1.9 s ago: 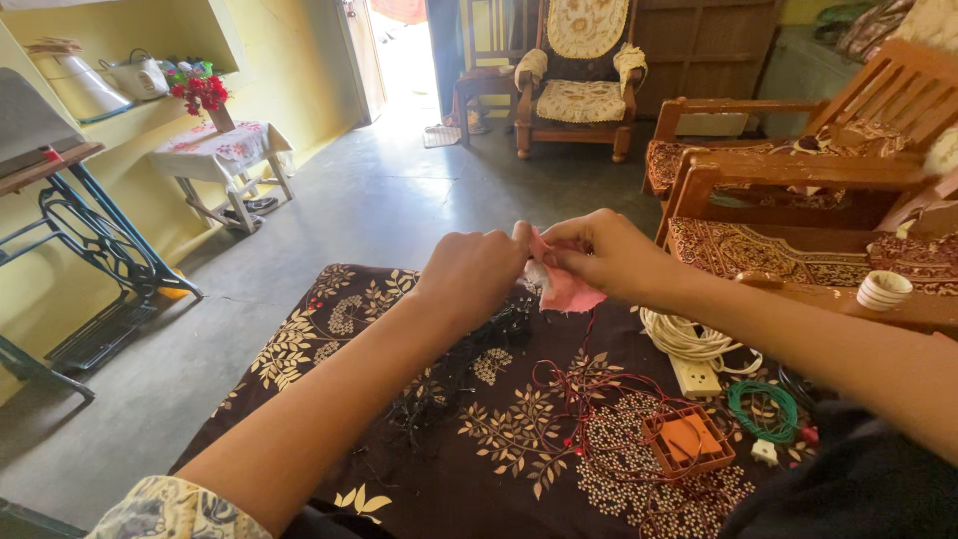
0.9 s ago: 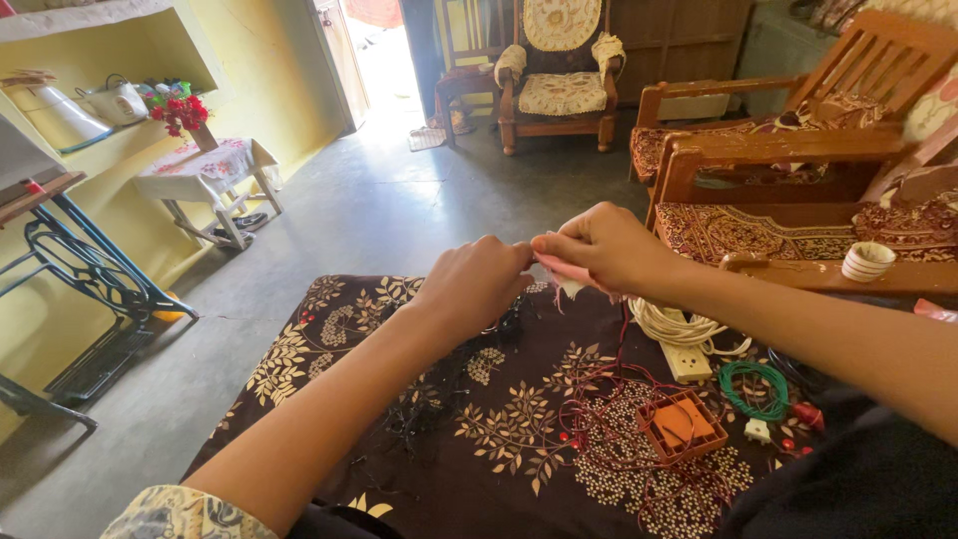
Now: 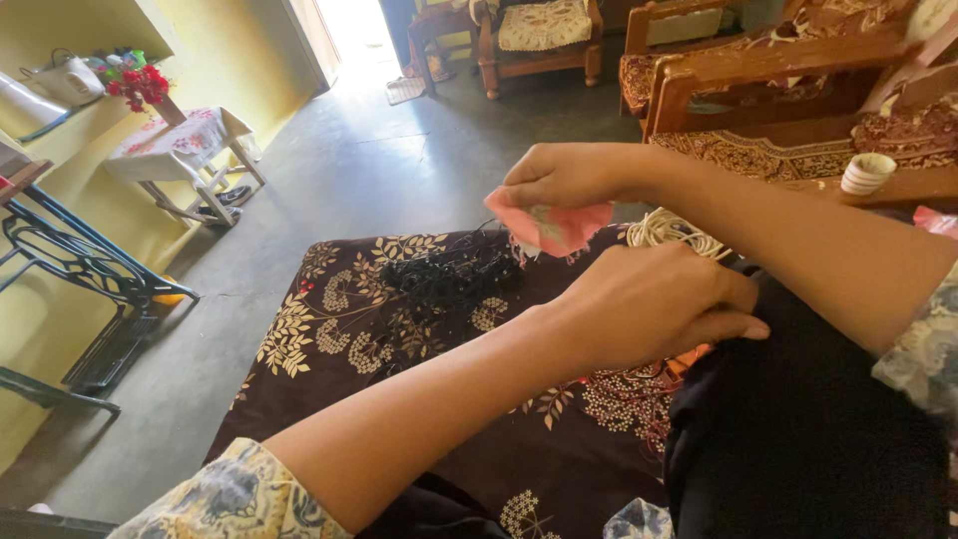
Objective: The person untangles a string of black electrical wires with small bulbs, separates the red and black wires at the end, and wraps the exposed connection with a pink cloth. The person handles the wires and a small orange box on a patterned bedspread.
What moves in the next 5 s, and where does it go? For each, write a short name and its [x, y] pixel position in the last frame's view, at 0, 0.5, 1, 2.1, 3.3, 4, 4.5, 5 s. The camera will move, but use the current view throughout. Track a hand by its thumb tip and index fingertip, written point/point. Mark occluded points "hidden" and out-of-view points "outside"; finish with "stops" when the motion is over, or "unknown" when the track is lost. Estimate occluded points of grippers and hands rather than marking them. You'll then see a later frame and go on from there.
pink cloth: [548, 223] [568, 142] [601, 122] [616, 112] [681, 181] [676, 321] [732, 448] [737, 446]
thin red and black twisted wire: [636, 386] [609, 361] [587, 341] [561, 275] [672, 264] [647, 295] [648, 352] [662, 372]
left hand: [780, 344]/[730, 324] [847, 145]/[834, 147] [566, 162]/[571, 149] outside/[520, 2] [657, 171]/[641, 178] [647, 252]/[630, 249] [592, 358]/[591, 359] [638, 337]/[632, 333]
right hand: [505, 201]/[530, 233] [528, 137]/[556, 143] [571, 101]/[632, 121] [584, 78]/[606, 43] [677, 156]/[671, 142] [687, 320]/[680, 306] [716, 458]/[722, 435] outside/[719, 461]

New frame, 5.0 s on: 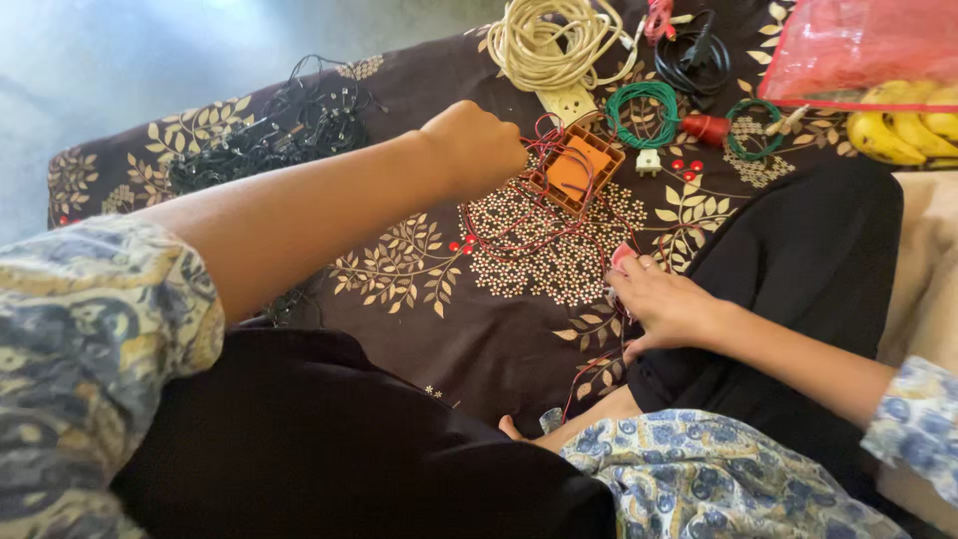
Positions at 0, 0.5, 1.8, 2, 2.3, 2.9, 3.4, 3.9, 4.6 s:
pink cloth: [623, 259] [572, 217] [527, 194] [591, 177] [677, 103] [561, 208] [595, 272] [577, 266] [637, 241]
thin red and black twisted wire: [531, 210] [514, 202] [525, 165] [533, 147] [560, 132] [548, 261] [554, 250] [551, 218] [550, 229]
left hand: [491, 178]/[484, 174] [476, 191]/[467, 173] [476, 128]/[445, 119] [356, 19]/[370, 14] outside [515, 157]/[537, 112] [502, 246]/[510, 222] [481, 268]/[487, 252] [498, 284]/[505, 271]
right hand: [629, 352]/[608, 280] [583, 225]/[583, 225] [523, 176]/[503, 155] [579, 154]/[558, 145] [674, 56]/[651, 54] [543, 162]/[537, 169] [573, 263]/[567, 264] [571, 280]/[568, 267] [629, 243]/[624, 246]

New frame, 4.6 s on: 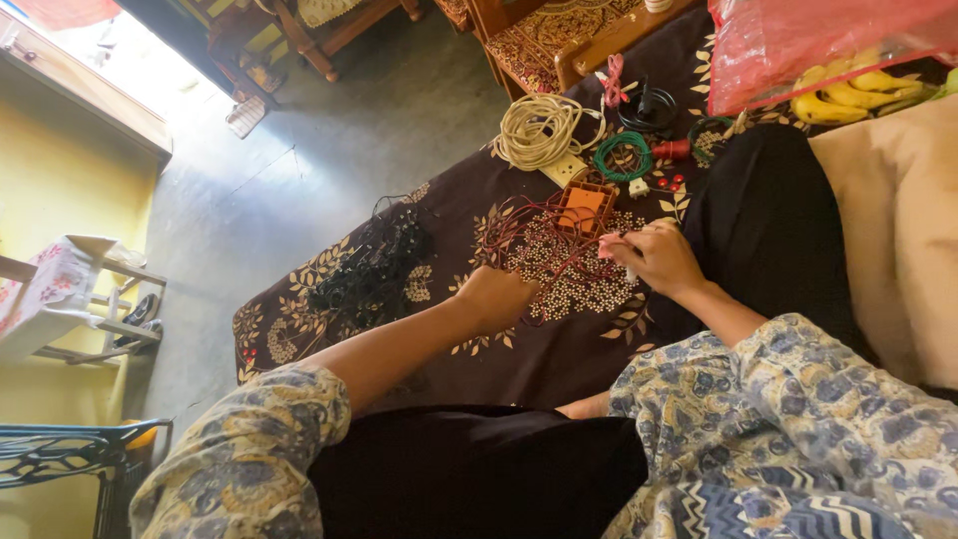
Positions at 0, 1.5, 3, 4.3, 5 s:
pink cloth: [615, 249] [585, 159] [561, 187] [550, 196] [528, 217]
thin red and black twisted wire: [546, 258] [533, 216] [529, 228] [509, 219] [510, 241]
left hand: [519, 306]/[523, 297] [524, 153]/[522, 152] [497, 190]/[498, 156] [412, 187]/[407, 175] [498, 201]/[488, 202]
right hand: [608, 251]/[609, 256] [590, 127]/[555, 151] [560, 167]/[553, 162] [558, 190]/[547, 181] [531, 205]/[522, 199]

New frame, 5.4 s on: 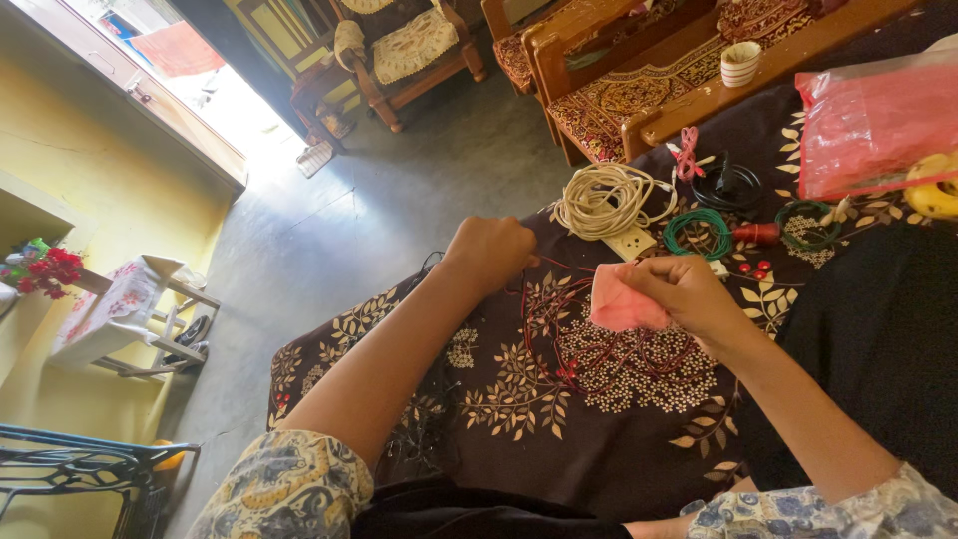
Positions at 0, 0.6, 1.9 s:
pink cloth: [624, 299] [662, 279] [603, 304]
thin red and black twisted wire: [576, 307] [577, 296] [572, 328]
left hand: [535, 270]/[510, 259] [447, 239]/[448, 236] [544, 292]/[519, 291]
right hand: [627, 271]/[622, 289] [662, 256]/[660, 271] [602, 297]/[612, 292]

